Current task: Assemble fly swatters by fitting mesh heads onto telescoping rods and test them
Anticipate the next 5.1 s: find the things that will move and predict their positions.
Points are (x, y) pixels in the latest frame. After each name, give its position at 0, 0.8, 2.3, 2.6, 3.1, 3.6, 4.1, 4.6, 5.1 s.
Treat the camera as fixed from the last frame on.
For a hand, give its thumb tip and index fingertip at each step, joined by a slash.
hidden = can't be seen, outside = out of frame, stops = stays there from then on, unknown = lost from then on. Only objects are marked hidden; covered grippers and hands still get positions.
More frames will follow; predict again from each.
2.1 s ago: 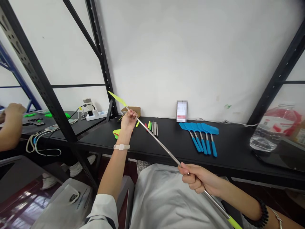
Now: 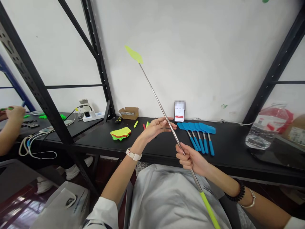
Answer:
lime-green telescoping fly swatter: (167, 119) (160, 124) (133, 101) (137, 88) (175, 58) (181, 49) (248, 72) (253, 89) (245, 129)
left hand: (168, 121)/(174, 120) (160, 116)/(160, 116) (140, 104)/(143, 105) (163, 117)/(166, 116) (194, 148)/(198, 153) (175, 125)/(172, 130) (178, 129)/(171, 134) (173, 129)/(166, 132) (169, 139)/(160, 139)
right hand: (181, 144)/(183, 154) (169, 165)/(171, 178) (193, 151)/(197, 159) (188, 150)/(192, 160) (190, 147)/(185, 155) (192, 143)/(183, 142) (223, 128)/(217, 118) (265, 120)/(251, 107) (288, 121)/(271, 120)

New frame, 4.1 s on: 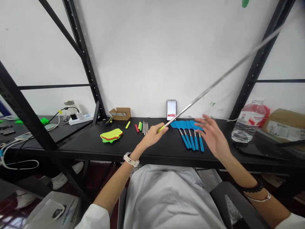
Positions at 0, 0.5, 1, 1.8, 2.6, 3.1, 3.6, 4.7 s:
lime-green telescoping fly swatter: (229, 72) (234, 88) (228, 125) (214, 118) (221, 95) (173, 74) (158, 40) (170, 51)
left hand: (168, 128)/(162, 134) (163, 129)/(157, 132) (159, 139)/(151, 139) (153, 138)/(144, 138) (179, 141)/(168, 146) (174, 136)/(164, 142) stops
right hand: (209, 126)/(204, 116) (245, 117)/(233, 105) (263, 116)/(250, 116) (220, 107)/(223, 124) (237, 60)/(257, 74) (163, 51)/(180, 55) (143, 53)/(161, 58) (157, 100)/(169, 105)

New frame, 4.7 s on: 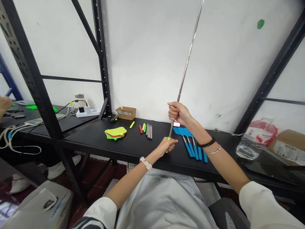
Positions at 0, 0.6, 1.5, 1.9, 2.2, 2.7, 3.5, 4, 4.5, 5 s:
lime-green telescoping fly swatter: (188, 60) (188, 64) (191, 68) (190, 67) (190, 63) (191, 64) (192, 68) (182, 65) (176, 71) (196, 74)
left hand: (179, 141)/(168, 144) (180, 141)/(168, 144) (180, 141)/(169, 144) (180, 141)/(169, 144) (180, 141)/(169, 143) (189, 147)/(176, 150) (182, 144)/(170, 148) (180, 144)/(168, 146) (179, 142)/(168, 145) (182, 142)/(171, 145)
right hand: (169, 104)/(180, 111) (168, 107)/(180, 113) (169, 115)/(179, 122) (169, 116)/(179, 122) (168, 115)/(178, 122) (183, 97)/(185, 99) (177, 76)/(190, 86) (168, 91)/(180, 98) (165, 108)/(174, 114) (173, 113)/(181, 121)

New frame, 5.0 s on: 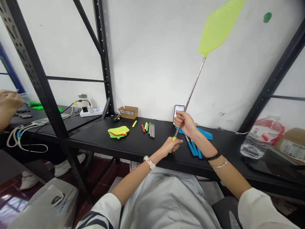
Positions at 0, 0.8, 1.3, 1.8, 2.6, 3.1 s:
lime-green telescoping fly swatter: (200, 72) (210, 70) (211, 60) (184, 94) (187, 102) (182, 107)
right hand: (176, 111)/(184, 120) (225, 36)/(228, 62) (214, 23)/(213, 33) (173, 69)/(183, 78) (179, 78)/(185, 88) (175, 88)/(180, 96)

